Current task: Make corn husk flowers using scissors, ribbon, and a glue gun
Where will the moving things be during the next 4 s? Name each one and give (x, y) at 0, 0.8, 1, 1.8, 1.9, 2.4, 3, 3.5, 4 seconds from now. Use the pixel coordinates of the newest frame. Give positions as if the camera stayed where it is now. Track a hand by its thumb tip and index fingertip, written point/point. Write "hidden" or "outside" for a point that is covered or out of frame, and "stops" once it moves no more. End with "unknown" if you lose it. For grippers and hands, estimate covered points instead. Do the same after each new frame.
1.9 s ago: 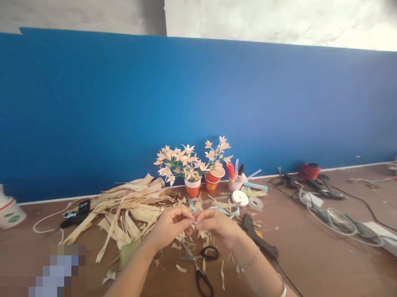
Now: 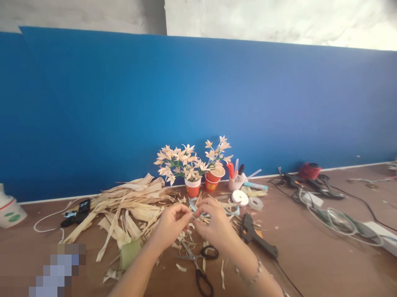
left hand: (194, 214)/(192, 219) (197, 221)/(194, 224) (196, 220)/(193, 223) (196, 221)/(194, 224) (195, 221)/(193, 224) (193, 217)/(185, 216) (191, 210)/(191, 216) (190, 214)/(188, 222) (195, 222)/(192, 227)
right hand: (198, 220)/(197, 219) (197, 227)/(199, 232) (197, 227)/(197, 227) (194, 225)/(195, 231) (193, 224)/(195, 230) (194, 220)/(195, 226) (194, 213)/(194, 218) (196, 211)/(191, 208) (193, 216)/(194, 221)

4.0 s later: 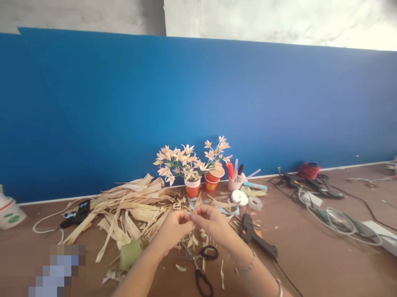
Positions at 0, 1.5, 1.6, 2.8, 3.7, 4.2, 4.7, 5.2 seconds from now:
black hot glue gun: (253, 234) (253, 234) (250, 234) (216, 226) (215, 225) (217, 224) (226, 224) (250, 227)
light blue ribbon: (192, 213) (199, 217) (204, 214) (195, 213) stops
left hand: (194, 222)/(192, 227) (192, 214)/(193, 215) (193, 214)/(194, 216) (195, 216)/(193, 218) stops
right hand: (193, 216)/(194, 221) (208, 214)/(207, 216) (231, 220)/(227, 215) (215, 228)/(218, 230) (219, 231)/(219, 232) (219, 229)/(221, 231) (232, 235)/(227, 227) (264, 237)/(255, 227)

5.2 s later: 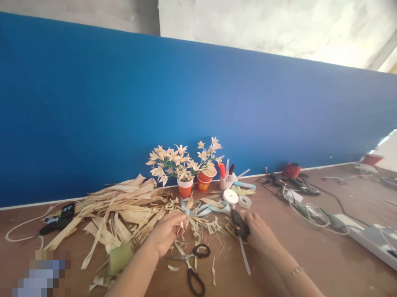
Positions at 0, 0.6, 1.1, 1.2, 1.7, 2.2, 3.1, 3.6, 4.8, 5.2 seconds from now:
light blue ribbon: (187, 210) (188, 212) (187, 212) (188, 213) (187, 213) (187, 213) (187, 217) (188, 216) (181, 248) (179, 244)
small corn husk flower: (181, 226) (184, 229) hidden hidden hidden hidden hidden hidden (173, 268) (171, 267)
left hand: (189, 215)/(186, 220) (191, 219)/(190, 221) (186, 214)/(187, 216) (183, 214)/(186, 216) (183, 216)/(187, 219) (183, 217)/(185, 220) (183, 219)/(185, 223) (184, 221)/(185, 226) (175, 253)/(177, 258) (172, 249)/(173, 254)
right hand: (252, 232)/(245, 223) (190, 217)/(186, 210) (188, 214)/(190, 217) (188, 214)/(189, 217) (187, 214)/(187, 218) (186, 214)/(188, 218) (187, 213)/(187, 219) (189, 213)/(191, 221) (181, 240)/(178, 236) (189, 241)/(184, 226)

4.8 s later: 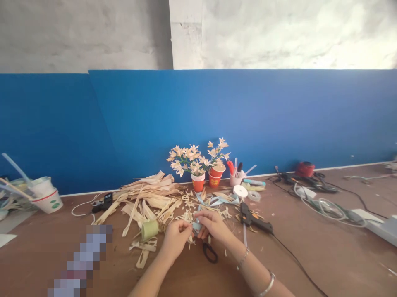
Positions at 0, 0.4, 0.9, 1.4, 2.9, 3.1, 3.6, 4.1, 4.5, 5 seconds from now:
black-handled scissors: (208, 247) (208, 247) (205, 237) (211, 235) (198, 234) (197, 234) stops
light blue ribbon: (196, 225) (194, 223) (187, 217) (183, 212) stops
small corn husk flower: (190, 239) (189, 239) (183, 228) (181, 227) (187, 225) (187, 225) (187, 226) stops
left hand: (191, 228)/(193, 232) (189, 225)/(190, 230) (183, 217)/(183, 223) (179, 215)/(178, 218) (184, 219)/(183, 218) (184, 219)/(183, 218) (184, 218)/(181, 222) stops
right hand: (196, 218)/(193, 218) (202, 220)/(198, 211) (219, 242)/(210, 236) (211, 249)/(208, 240) (191, 239)/(190, 228) (190, 239)/(188, 230) stops

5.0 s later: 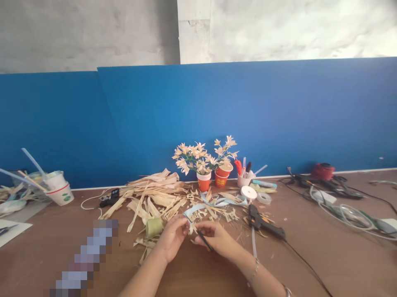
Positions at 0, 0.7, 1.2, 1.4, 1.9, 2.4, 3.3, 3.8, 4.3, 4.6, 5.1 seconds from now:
left hand: (188, 219)/(186, 221) (187, 219)/(189, 215) (187, 219)/(191, 211) (186, 219)/(191, 211) (186, 216)/(187, 217) (187, 218)/(190, 212) (189, 218)/(189, 219) stops

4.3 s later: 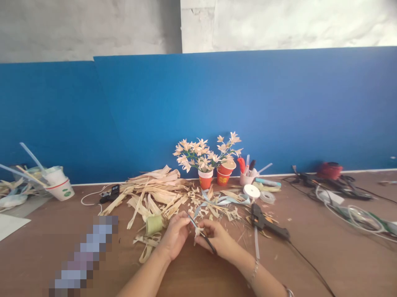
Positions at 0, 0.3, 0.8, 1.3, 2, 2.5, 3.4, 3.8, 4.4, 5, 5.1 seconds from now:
black-handled scissors: (202, 234) (202, 235) (201, 234) (201, 234) (204, 233) (213, 229) (210, 234) stops
light blue ribbon: (197, 211) (197, 211) (197, 211) (197, 211) (197, 211) (197, 211) (197, 211) (197, 211) (197, 211) (188, 228) (187, 227)
small corn husk flower: (198, 232) (198, 233) (198, 233) (197, 234) (197, 232) (191, 229) (194, 232) (194, 240) (193, 232) hidden hidden
left hand: (191, 220)/(191, 219) (192, 220)/(190, 220) (191, 220)/(191, 220) (191, 220)/(190, 220) (191, 219)/(193, 217) (187, 215)/(186, 210) (191, 215)/(189, 220) (195, 221)/(192, 227) (191, 216)/(197, 219) (187, 212)/(190, 218) (187, 212)/(190, 217)
right hand: (193, 245)/(198, 234) (193, 245)/(198, 235) (193, 247)/(198, 234) (193, 246)/(197, 232) (197, 241)/(200, 228) (218, 237)/(215, 227) (213, 226)/(208, 226) (199, 235)/(189, 237) (226, 193)/(221, 192) (197, 196)/(197, 198) (198, 194)/(197, 196)

